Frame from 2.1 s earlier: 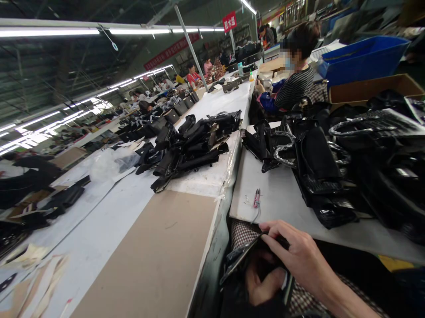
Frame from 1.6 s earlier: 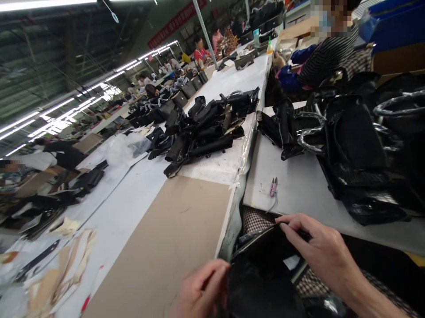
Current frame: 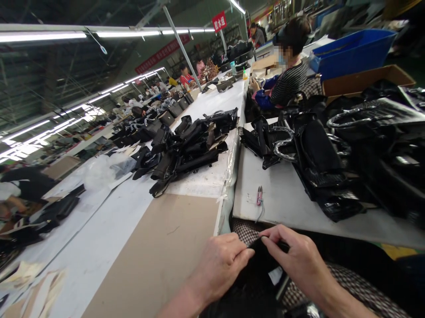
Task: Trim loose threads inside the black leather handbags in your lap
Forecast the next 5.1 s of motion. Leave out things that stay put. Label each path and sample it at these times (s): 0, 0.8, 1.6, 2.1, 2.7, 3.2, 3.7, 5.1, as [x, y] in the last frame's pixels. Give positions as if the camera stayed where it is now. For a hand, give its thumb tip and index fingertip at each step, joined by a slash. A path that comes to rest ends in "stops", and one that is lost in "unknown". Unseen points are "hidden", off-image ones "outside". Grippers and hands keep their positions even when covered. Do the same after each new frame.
black leather handbag: [256, 284] [259, 278] [251, 278] [266, 285] [267, 288] [270, 280] [264, 272] [257, 268]
left hand: [248, 249]/[243, 265] [256, 244]/[256, 257] [243, 211]/[243, 221] [252, 243]/[266, 216] [262, 236]/[266, 240] [270, 226]/[270, 229] [265, 223]/[264, 229] [256, 232]/[247, 221]
right hand: [266, 238]/[272, 251] [268, 242]/[277, 253] [279, 236]/[261, 265] [272, 290]/[290, 301] [291, 277]/[276, 242] [286, 256]/[276, 241] [283, 246]/[274, 249] [272, 251]/[256, 241]

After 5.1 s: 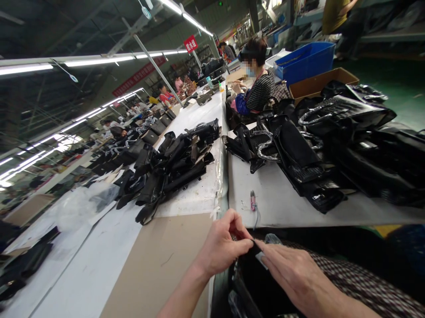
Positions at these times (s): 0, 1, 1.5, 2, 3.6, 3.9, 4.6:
black leather handbag: [258, 287] [270, 299] [264, 298] [264, 300] hidden [276, 285] outside
left hand: [251, 245]/[240, 235] [246, 276]/[246, 265] [247, 257]/[243, 260] [246, 261]/[246, 261] unknown
right hand: [270, 262]/[253, 254] [267, 249]/[251, 248] [251, 249]/[247, 249] [251, 252]/[246, 251] unknown

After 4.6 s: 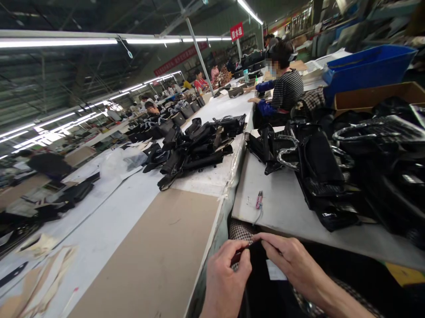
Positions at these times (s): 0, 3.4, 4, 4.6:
black leather handbag: [266, 290] [236, 289] [254, 294] [247, 271]
left hand: [244, 251]/[252, 246] [217, 263]/[224, 241] [251, 280]/[248, 243] [236, 264]/[231, 242]
right hand: [263, 243]/[250, 239] [271, 243]/[264, 241] [268, 270]/[262, 236] [262, 239]/[239, 222]

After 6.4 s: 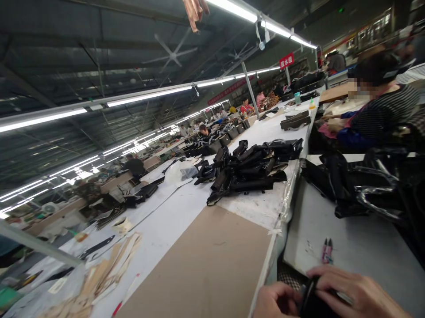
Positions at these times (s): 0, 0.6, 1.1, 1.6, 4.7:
black leather handbag: [315, 302] outside outside outside outside
left hand: outside/[302, 304] [286, 302]/[290, 297] [291, 299]/[295, 299] [296, 301]/[302, 294] [296, 283]/[299, 270]
right hand: [315, 281]/[316, 293] [311, 274]/[312, 285] [317, 274]/[319, 286] [313, 266]/[318, 276] outside

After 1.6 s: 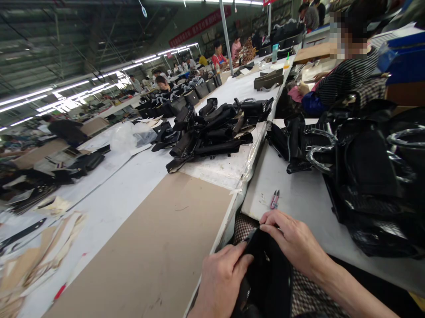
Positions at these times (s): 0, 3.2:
black leather handbag: [266, 281] [265, 292]
left hand: [246, 256]/[253, 248] [249, 242]/[253, 230]
right hand: [265, 224]/[268, 232] [287, 309]/[280, 258]

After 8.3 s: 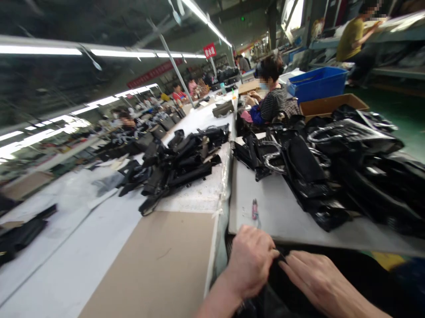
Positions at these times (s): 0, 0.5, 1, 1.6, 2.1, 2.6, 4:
black leather handbag: [279, 296] [269, 287] [261, 279] [280, 299] [267, 284] [257, 271] [272, 292]
left hand: [280, 253]/[274, 255] [269, 251]/[264, 254] [267, 259]/[264, 258] [268, 246]/[271, 249] [272, 248]/[269, 245] [254, 256]/[248, 234] [248, 248]/[257, 247]

